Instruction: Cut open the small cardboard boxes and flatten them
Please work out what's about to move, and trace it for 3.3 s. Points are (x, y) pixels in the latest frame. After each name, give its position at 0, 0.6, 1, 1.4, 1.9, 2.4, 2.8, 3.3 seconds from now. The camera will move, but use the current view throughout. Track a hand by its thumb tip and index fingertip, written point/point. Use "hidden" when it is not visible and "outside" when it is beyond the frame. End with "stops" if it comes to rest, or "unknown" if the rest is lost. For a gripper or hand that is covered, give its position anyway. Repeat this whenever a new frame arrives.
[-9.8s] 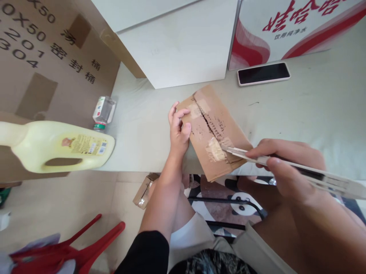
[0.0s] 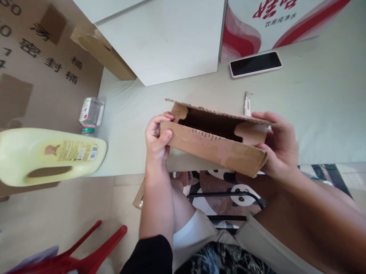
white utility knife: (248, 107) (248, 107) (248, 107) (248, 107) (248, 107) (248, 107) (239, 113) (236, 126)
small cardboard box with torn corrugated patch: (214, 137) (217, 138) (203, 135) (202, 101) (236, 114) (207, 128) stops
left hand: (171, 133)/(168, 124) (171, 127)/(177, 121) (150, 124)/(158, 117) (167, 114)/(174, 120) (199, 133)/(197, 140) (182, 128)/(179, 113) stops

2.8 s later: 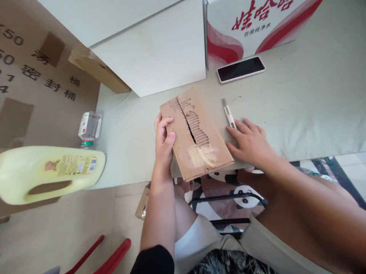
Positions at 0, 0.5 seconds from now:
white utility knife: (229, 116) (227, 129)

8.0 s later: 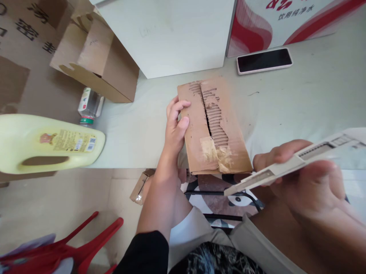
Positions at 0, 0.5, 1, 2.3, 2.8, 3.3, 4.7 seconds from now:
white utility knife: (297, 161) (287, 117) (243, 120) stops
small cardboard box with torn corrugated patch: hidden hidden (196, 126) (212, 101) (211, 110) (217, 103) (212, 102)
right hand: (338, 167)/(279, 167) (261, 128)/(273, 109) (237, 137)/(237, 128) (245, 147)/(255, 106) (239, 136)/(248, 108) (253, 124)/(249, 118) (237, 131)/(259, 99)

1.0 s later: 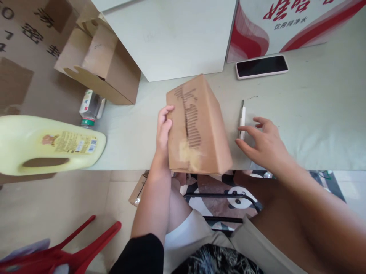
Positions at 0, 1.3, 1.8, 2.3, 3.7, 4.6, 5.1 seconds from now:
small cardboard box with torn corrugated patch: (197, 128) (213, 104) (212, 113) (218, 106) (213, 105) (215, 117) (201, 121)
left hand: (171, 116)/(171, 109) (162, 110)/(175, 115) (164, 111)/(165, 115) (170, 114)/(175, 115) (169, 117)/(177, 118) (166, 111)/(170, 109) (152, 112)/(162, 115)
right hand: (237, 139)/(237, 130) (247, 148)/(256, 109) (241, 138)/(248, 111) (254, 127)/(250, 121) (238, 133)/(258, 102) (273, 123)/(268, 138) (262, 121)/(260, 126)

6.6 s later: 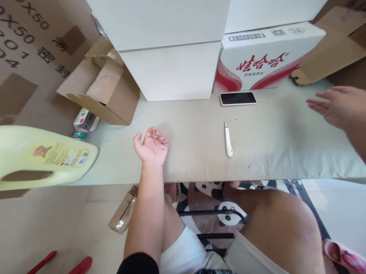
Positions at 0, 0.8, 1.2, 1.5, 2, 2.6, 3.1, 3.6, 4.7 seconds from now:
small cardboard box with notched flaps: (106, 89) (106, 89) (107, 96) (106, 95) (112, 97) (184, 144) (204, 136) (198, 141) (199, 142)
left hand: (136, 131)/(150, 130) (110, 141)/(115, 141) (103, 145)/(108, 144) (101, 145)/(109, 144) (89, 154)/(99, 153) (100, 137)/(123, 126) (135, 125)/(161, 138) (152, 129)/(164, 134) (165, 128)/(170, 124)
right hand: (315, 84)/(330, 88) (130, 125)/(122, 118) (106, 122)/(96, 114) (111, 120)/(99, 112) (114, 120)/(107, 113) (220, 154)/(212, 155) (243, 144)/(241, 127) (227, 144)/(223, 134) (227, 153)/(220, 138)

